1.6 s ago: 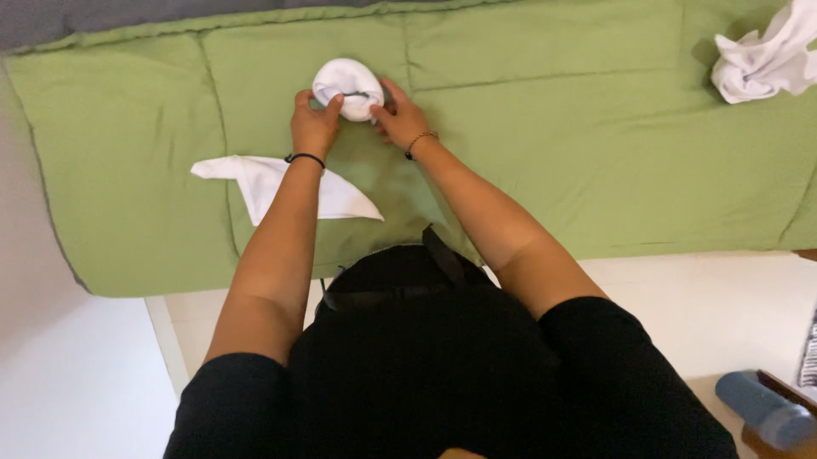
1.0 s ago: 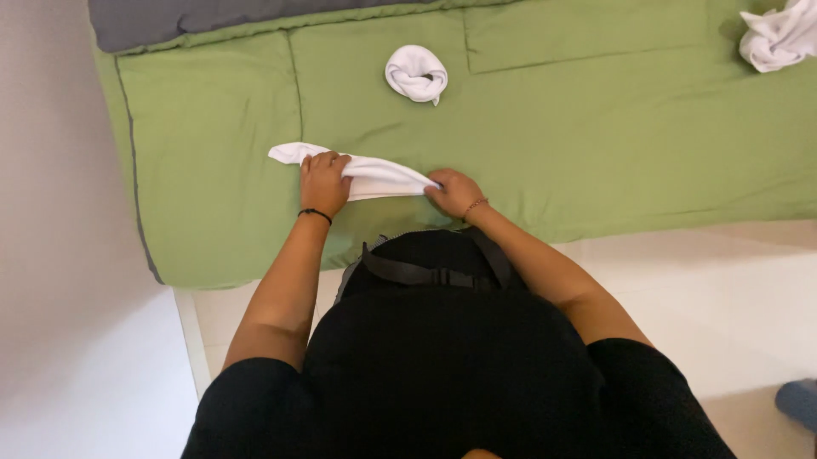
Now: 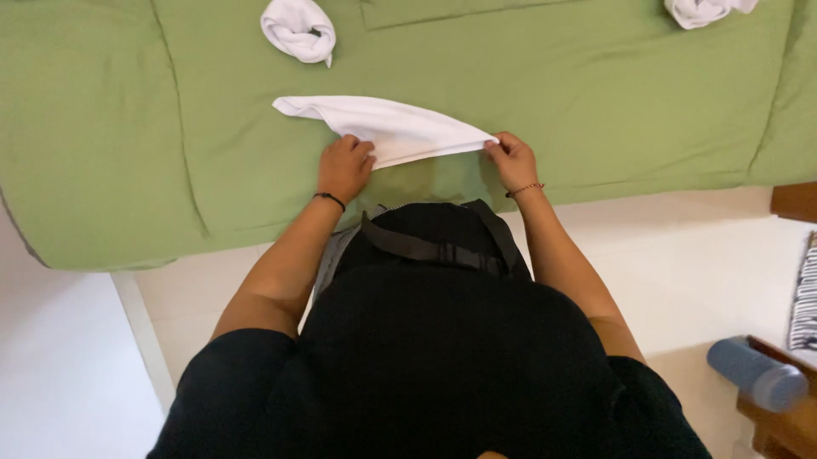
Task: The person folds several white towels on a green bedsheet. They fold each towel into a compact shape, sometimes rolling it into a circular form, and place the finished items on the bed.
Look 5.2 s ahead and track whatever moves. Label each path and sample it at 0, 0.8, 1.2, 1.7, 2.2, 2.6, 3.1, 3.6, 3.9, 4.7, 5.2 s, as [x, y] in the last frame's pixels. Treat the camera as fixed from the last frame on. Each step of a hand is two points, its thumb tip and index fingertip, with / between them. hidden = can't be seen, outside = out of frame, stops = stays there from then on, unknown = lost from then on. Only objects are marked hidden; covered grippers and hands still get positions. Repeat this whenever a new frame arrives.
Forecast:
white square hand towel: [389, 129] [497, 61] [526, 21] [458, 88] [460, 75] [526, 161] [522, 133] [532, 9] [521, 48] [482, 98] [484, 89]
left hand: [373, 160]/[372, 149] [398, 56]/[398, 46] [419, 79]/[430, 63] [393, 153]/[395, 147] [471, 152]/[487, 119] [481, 163]/[474, 155] [545, 122]/[542, 117] outside [410, 110]/[419, 99] [408, 166]/[409, 154] [409, 142]/[400, 144]
right hand: [490, 142]/[488, 144] [609, 9]/[613, 6] [657, 62]/[655, 61] [519, 160]/[516, 149] [494, 143]/[498, 137] [588, 151]/[584, 145] [528, 136]/[540, 108] [654, 25]/[668, 4] [578, 118]/[567, 105] [540, 160]/[539, 155] [541, 140]/[543, 138]

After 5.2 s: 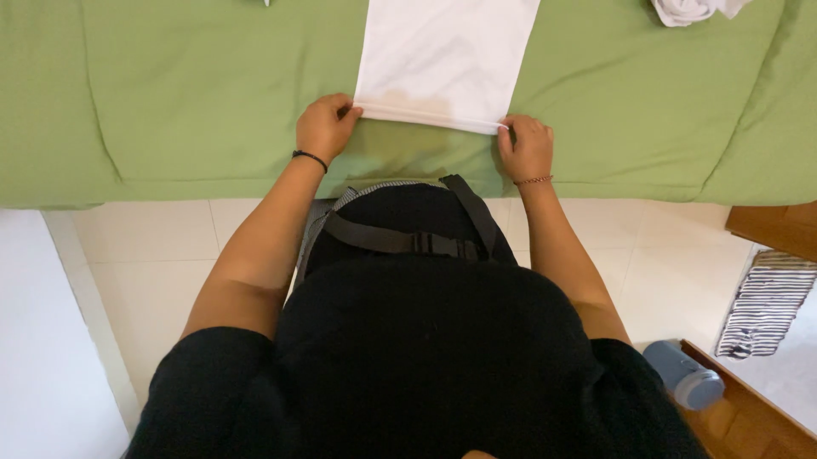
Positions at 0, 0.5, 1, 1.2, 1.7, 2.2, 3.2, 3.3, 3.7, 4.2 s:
left hand: [359, 110]/[350, 110] [361, 98]/[350, 90] [365, 105]/[361, 79] [355, 103]/[366, 79] [356, 95]/[357, 89] [357, 88]/[354, 84] [364, 84]/[353, 78] [364, 83]/[352, 77] [354, 86]/[367, 61] [357, 87]/[358, 76]
right hand: [501, 128]/[504, 127] [496, 119]/[505, 115] [489, 122]/[517, 84] [496, 123]/[509, 85] [504, 117]/[500, 110] [503, 114]/[508, 107] [495, 110]/[509, 106] [497, 109]/[512, 104] [501, 109]/[500, 85] [509, 112]/[512, 105]

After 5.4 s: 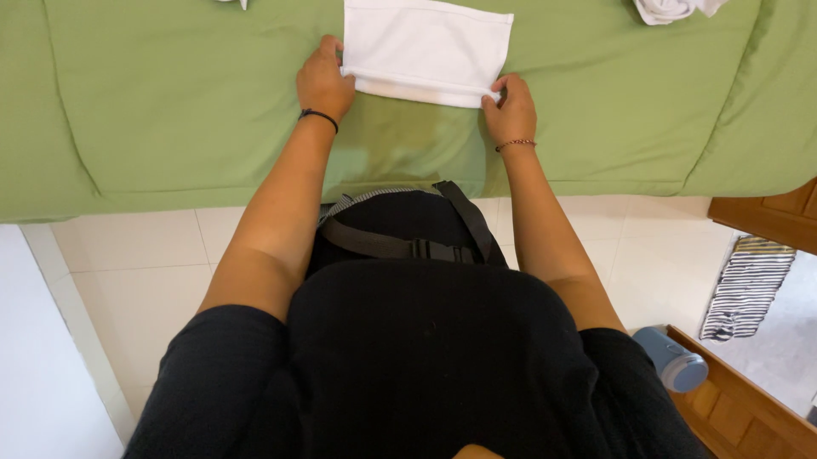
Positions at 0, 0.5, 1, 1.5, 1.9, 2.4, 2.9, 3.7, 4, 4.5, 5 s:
white square hand towel: [424, 54] [427, 55] [426, 60] [425, 70] [424, 73] [421, 75] [422, 74] [424, 80] [418, 86] stops
left hand: [348, 76]/[338, 49] [352, 82]/[354, 47] [346, 86]/[360, 62] [342, 88]/[350, 77] [344, 86]/[346, 78] [348, 82]/[340, 69] [356, 86]/[340, 73] [344, 91]/[363, 69] [343, 96]/[352, 76] [342, 92]/[345, 79] [350, 87]/[344, 76]
right hand: [484, 98]/[497, 90] [484, 101]/[497, 93] [487, 111]/[491, 92] [491, 111]/[493, 99] [491, 106]/[497, 98] [484, 101]/[501, 88] [483, 101]/[496, 97] [495, 109]/[487, 82] [491, 113]/[487, 99] [493, 107]/[493, 93] [488, 94]/[492, 82]

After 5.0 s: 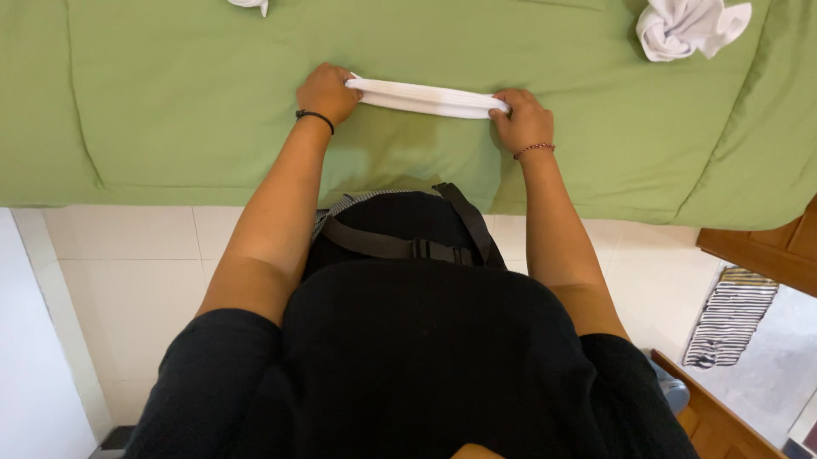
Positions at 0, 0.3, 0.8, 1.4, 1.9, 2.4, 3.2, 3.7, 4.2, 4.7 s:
white square hand towel: [426, 99] [427, 101] [417, 101] [416, 102] [414, 100] [412, 96] [426, 103] [424, 94] [382, 93] [290, 121]
left hand: [358, 94]/[353, 82] [354, 95]/[355, 86] [357, 98]/[355, 90] [356, 99]/[356, 90] [353, 97]/[353, 89] [369, 96]/[362, 67] [412, 97]/[408, 92] [414, 83]/[414, 68] [358, 61]/[352, 44] [241, 78]/[256, 53]
right hand: [492, 111]/[496, 100] [491, 113]/[494, 90] [447, 114]/[449, 84] [446, 105]/[452, 99] [424, 100]/[432, 93] [420, 93]/[429, 91] [422, 106]/[433, 94] [424, 89]/[437, 82] [385, 66]/[375, 20] [273, 74]/[282, 83]

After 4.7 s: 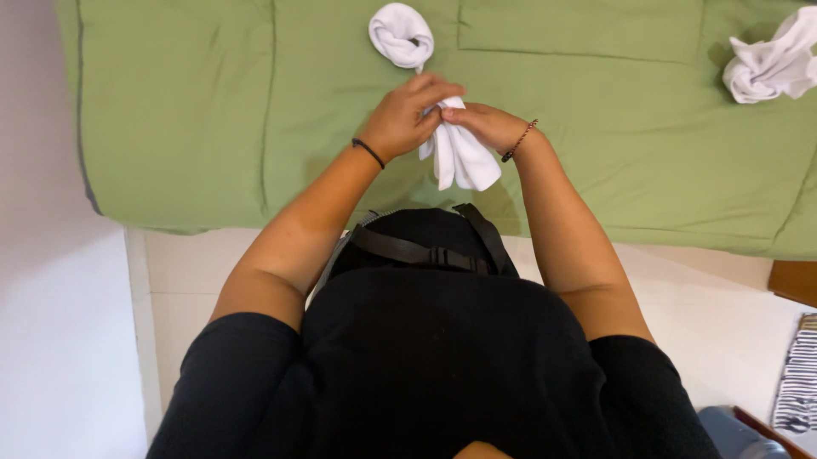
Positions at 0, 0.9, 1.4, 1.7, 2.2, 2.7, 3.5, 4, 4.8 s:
white towel rolled into a ring: [401, 36] [401, 36] [401, 36] [401, 36] [401, 36] [401, 36] [400, 61] [393, 56] [401, 57]
white square hand towel: [457, 147] [462, 19] [476, 41] [463, 57] [459, 68] [461, 62] outside [393, 25] [411, 43]
left hand: [438, 111]/[459, 91] [419, 21]/outside [440, 75]/[443, 49] [430, 77]/[433, 36] [434, 113]/[444, 88] [426, 98]/[411, 66] [411, 72]/[405, 78] [409, 80]/[404, 74] [416, 82]/[407, 80]
right hand: [446, 111]/[436, 122] [410, 112]/[419, 54] [447, 93]/[459, 60] [458, 100]/[461, 77] [429, 102]/[438, 62] [449, 98]/[455, 92] [384, 33]/outside [406, 44]/[413, 32] [419, 107]/[440, 44]

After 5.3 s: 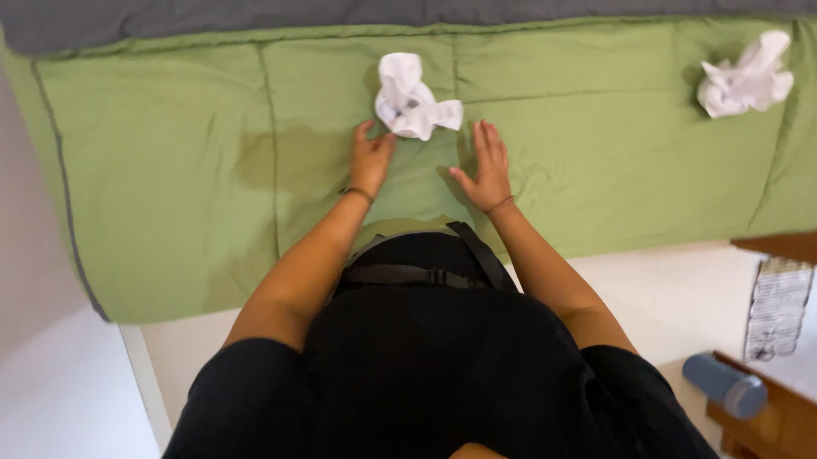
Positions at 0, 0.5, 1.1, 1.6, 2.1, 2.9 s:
left hand: [392, 137]/[376, 123] [287, 214]/[253, 189] [366, 232]/[341, 202] [422, 231]/[376, 223] [406, 300]/[373, 283] [353, 429]/[334, 428]
right hand: [451, 169]/[482, 122] [546, 219]/[574, 200] [536, 202]/[556, 170] [649, 159]/[682, 143] [483, 260]/[469, 232] [428, 231]/[434, 190]

